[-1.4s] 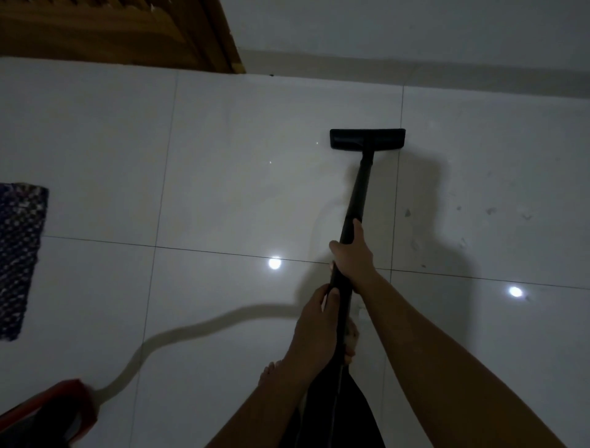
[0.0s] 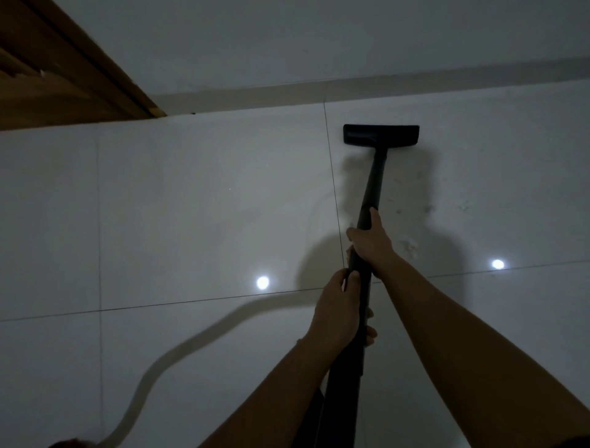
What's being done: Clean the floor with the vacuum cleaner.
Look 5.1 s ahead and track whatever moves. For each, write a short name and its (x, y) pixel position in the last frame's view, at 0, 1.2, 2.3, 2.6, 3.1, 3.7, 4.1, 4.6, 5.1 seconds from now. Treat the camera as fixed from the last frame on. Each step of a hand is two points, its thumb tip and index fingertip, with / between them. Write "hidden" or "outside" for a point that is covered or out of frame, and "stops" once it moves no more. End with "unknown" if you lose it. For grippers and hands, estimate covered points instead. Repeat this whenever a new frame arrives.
black vacuum wand with hose and floor nozzle: (366, 222) (331, 419) outside outside outside outside outside (412, 319) (472, 244)
left hand: (359, 269)/(364, 270) outside outside outside outside outside outside (411, 407)/(422, 403) (486, 308)/(482, 303)
right hand: (350, 231)/(371, 205) (311, 416)/(341, 374) outside outside outside outside outside/(393, 430) (386, 333)/(404, 294) (446, 261)/(457, 232)

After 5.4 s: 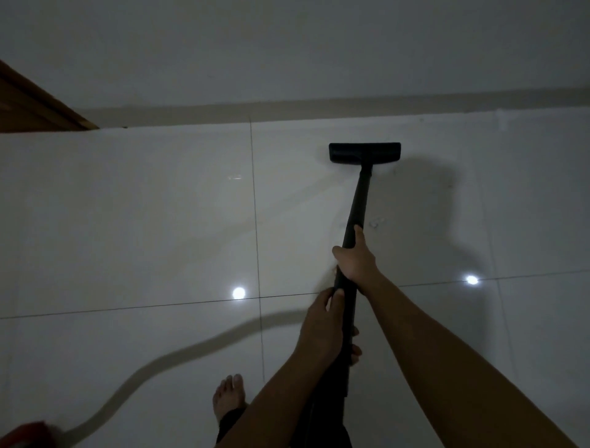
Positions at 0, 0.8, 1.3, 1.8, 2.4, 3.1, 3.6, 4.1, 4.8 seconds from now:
black vacuum wand with hose and floor nozzle: (352, 235) (379, 269) (362, 323) (343, 383) outside outside outside outside (465, 261)
left hand: (343, 288)/(347, 286) (376, 328)/(376, 325) (349, 402)/(355, 393) outside outside outside outside outside (461, 312)/(461, 316)
right hand: (339, 247)/(357, 222) (360, 283)/(377, 254) (342, 333)/(363, 300) (325, 390)/(347, 349) outside/(378, 414) outside outside outside/(427, 408) (435, 273)/(451, 250)

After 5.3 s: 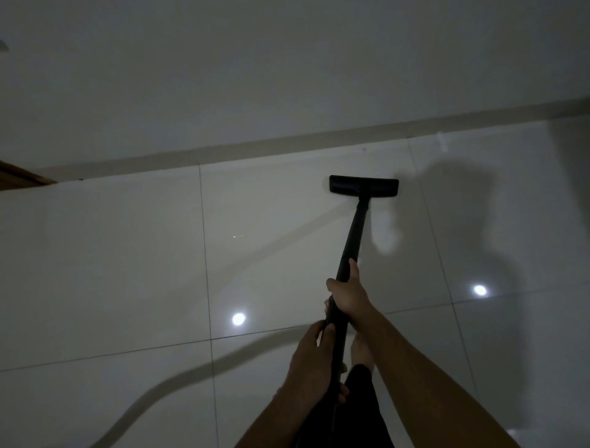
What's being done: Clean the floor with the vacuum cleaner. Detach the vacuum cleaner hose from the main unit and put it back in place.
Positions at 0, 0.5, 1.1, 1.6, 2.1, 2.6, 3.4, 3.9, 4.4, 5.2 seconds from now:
black vacuum wand with hose and floor nozzle: (347, 268) (382, 231) (440, 216) (437, 198) (398, 216) (330, 247) (176, 373) (59, 413) outside outside
left hand: (332, 322)/(333, 314) (378, 274)/(380, 273) (438, 252)/(433, 252) (436, 229)/(435, 236) (395, 255)/(398, 257) (319, 294)/(326, 291) outside/(143, 396) outside/(2, 391) outside outside
right hand: (328, 284)/(348, 257) (362, 250)/(378, 225) (415, 234)/(433, 214) (416, 218)/(433, 198) (380, 235)/(397, 212) (317, 264)/(337, 236) (184, 367)/(202, 331) (84, 409)/(59, 380) outside outside

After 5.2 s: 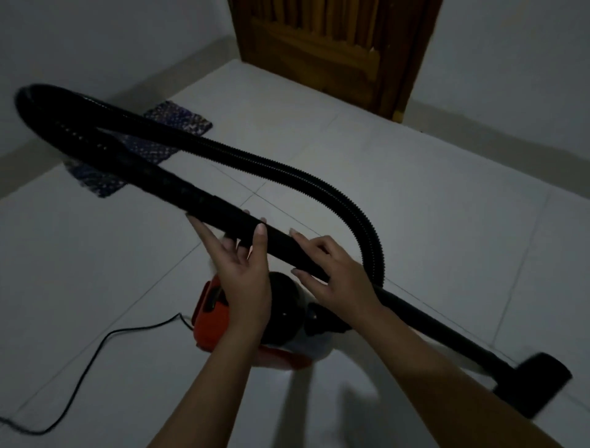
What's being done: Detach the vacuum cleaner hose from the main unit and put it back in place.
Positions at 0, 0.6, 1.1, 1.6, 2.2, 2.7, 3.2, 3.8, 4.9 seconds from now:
black vacuum wand with hose and floor nozzle: (300, 254) (310, 272) (314, 286) (309, 259) (302, 257) (299, 256) (297, 257) (302, 259) (317, 254)
left hand: (263, 226)/(192, 205) (259, 236)/(198, 215) (280, 253)/(219, 229) (278, 230)/(220, 197) (189, 302)/(191, 296) (209, 298)/(202, 291) (210, 299)/(204, 291) (210, 301)/(203, 294) (267, 316)/(269, 276)
right hand: (292, 269)/(292, 225) (332, 218)/(349, 188) (320, 242)/(340, 210) (292, 260)/(332, 203) (284, 261)/(310, 212) (290, 264)/(302, 216) (286, 265)/(299, 215) (291, 267)/(302, 219) (304, 262)/(321, 208)

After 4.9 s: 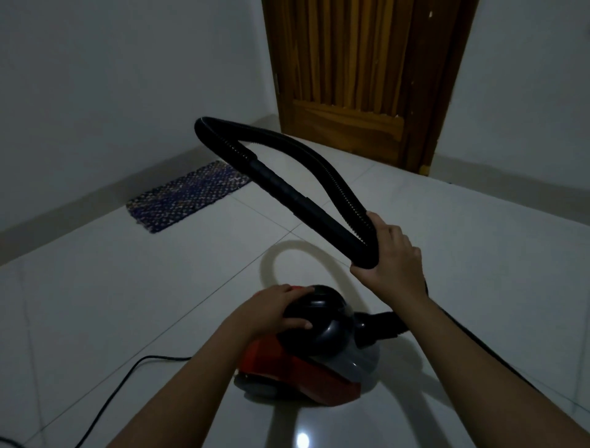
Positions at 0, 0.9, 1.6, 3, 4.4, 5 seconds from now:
black vacuum wand with hose and floor nozzle: (364, 256) outside outside (163, 98) (146, 86) (142, 82)
red and black vacuum canister: (306, 344) outside (86, 9) (152, 173) stops
left hand: (312, 322)/(313, 284) outside outside (146, 151)/(142, 147) (149, 155)/(145, 151) (150, 152)/(145, 150)
right hand: (352, 264)/(368, 211) outside outside (153, 103)/(160, 84) (140, 89)/(143, 73) (139, 84)/(144, 73)

